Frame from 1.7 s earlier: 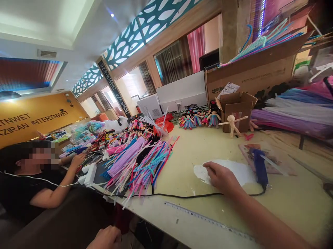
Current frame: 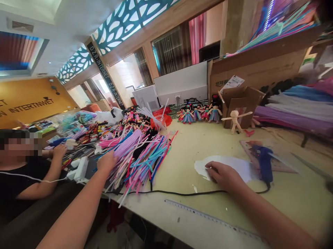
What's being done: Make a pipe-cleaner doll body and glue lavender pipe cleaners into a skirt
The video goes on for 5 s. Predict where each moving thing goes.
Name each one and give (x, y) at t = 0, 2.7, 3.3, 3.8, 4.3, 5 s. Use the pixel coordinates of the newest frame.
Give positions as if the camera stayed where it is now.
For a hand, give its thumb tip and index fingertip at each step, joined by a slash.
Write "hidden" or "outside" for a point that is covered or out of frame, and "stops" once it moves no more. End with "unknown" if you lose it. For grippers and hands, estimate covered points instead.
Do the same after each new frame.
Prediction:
lavender pipe cleaner bundle: (125, 147) hidden (205, 156) (206, 160) (200, 161) (199, 166)
right hand: (210, 169)/(205, 169) (209, 169)/(205, 170) (206, 163)/(199, 161) (210, 166)/(203, 160) (204, 171)/(199, 163) (201, 172)/(194, 164)

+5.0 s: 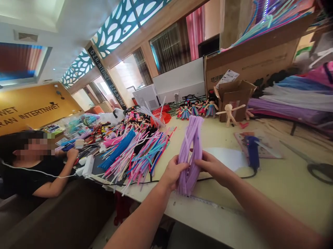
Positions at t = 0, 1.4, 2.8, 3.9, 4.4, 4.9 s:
lavender pipe cleaner bundle: (194, 156) (209, 155) (213, 160) (207, 167) (209, 164) (209, 163)
right hand: (192, 160)/(187, 154) (206, 147)/(203, 145) (205, 149)/(199, 147) (197, 157)/(192, 155) (201, 152)/(197, 150) (201, 151)/(196, 149)

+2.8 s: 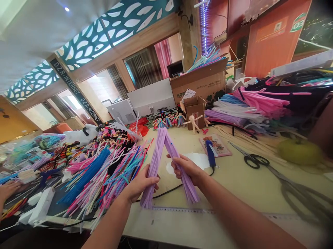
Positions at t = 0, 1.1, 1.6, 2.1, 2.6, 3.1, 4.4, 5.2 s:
lavender pipe cleaner bundle: (180, 166) (176, 174) (179, 171) (178, 170) (176, 172) (174, 174) hidden (180, 169)
lavender pipe cleaner bundle: (154, 168) hidden hidden hidden (100, 173) stops
right hand: (172, 157)/(168, 156) (167, 166)/(163, 165) (171, 160)/(169, 159) (171, 160)/(167, 158) (169, 162)/(167, 164) (168, 167)/(168, 168) unknown

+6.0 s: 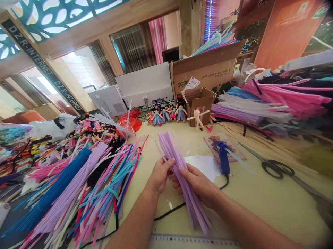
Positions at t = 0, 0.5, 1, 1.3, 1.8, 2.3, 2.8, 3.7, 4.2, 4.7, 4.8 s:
lavender pipe cleaner bundle: (183, 180) (180, 182) (184, 186) (182, 177) (182, 183) (186, 188) (189, 183) (189, 180) stops
left hand: (175, 159)/(174, 162) (177, 159)/(177, 165) (163, 151)/(166, 159) (163, 152)/(166, 157) (157, 150)/(161, 157) (158, 152)/(160, 159) (135, 163)/(133, 164) (129, 173)/(126, 175) (120, 166)/(124, 151) (113, 168)/(116, 163) (116, 171)/(116, 164)
right hand: (178, 168)/(175, 171) (171, 171)/(170, 168) (172, 178)/(174, 178) (175, 175)/(179, 181) (172, 179)/(178, 186) (172, 180)/(178, 183) (176, 176)/(181, 179) (177, 176)/(182, 178) stops

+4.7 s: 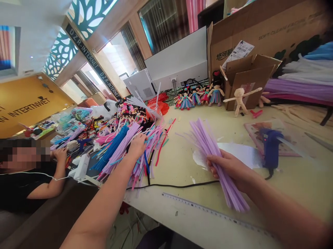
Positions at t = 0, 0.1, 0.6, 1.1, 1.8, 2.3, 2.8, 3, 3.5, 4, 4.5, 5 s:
lavender pipe cleaner bundle: (219, 164) (218, 164) (217, 164) (216, 164) (215, 165) (215, 166) (214, 166) stops
short dark blue pipe cleaner: hidden hidden hidden hidden hidden (138, 162) (149, 157) (148, 161) (145, 163) (133, 155) hidden hidden
left hand: (145, 144)/(147, 140) (148, 146)/(148, 141) (137, 148)/(139, 139) (143, 151)/(141, 148) (143, 152)/(145, 145) (144, 143)/(145, 141) (146, 146)/(144, 149) (143, 151)/(146, 151) (137, 152)/(144, 149) (130, 141)/(135, 139) (146, 148)/(146, 145) (143, 137)/(141, 140)
right hand: (205, 156)/(209, 159) (205, 156)/(209, 158) (204, 158)/(208, 159) (203, 159)/(207, 160) (203, 159)/(208, 160) (203, 159)/(207, 160) (203, 160)/(207, 160) (203, 160)/(207, 160) (202, 160)/(206, 161) (202, 161)/(206, 162) stops

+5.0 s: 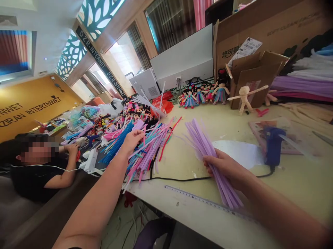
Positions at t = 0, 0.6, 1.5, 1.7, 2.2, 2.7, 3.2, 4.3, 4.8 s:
lavender pipe cleaner bundle: (213, 163) (216, 162) (213, 161) (213, 161) (214, 162) (215, 162) (214, 161) (213, 162) (215, 156)
left hand: (147, 133)/(145, 137) (159, 129)/(159, 130) (138, 143)/(134, 148) (136, 136)/(137, 141) (137, 152)/(137, 152) (167, 135)/(165, 130) (137, 144)/(135, 144) (143, 141)/(143, 141) (167, 137)/(168, 138)
right hand: (201, 157)/(206, 158) (204, 155)/(208, 156) (203, 156)/(207, 157) (204, 155)/(207, 157) (204, 156)/(207, 157) (204, 156)/(207, 157) (204, 156)/(207, 157) (203, 157)/(207, 157) (207, 152)/(210, 152)

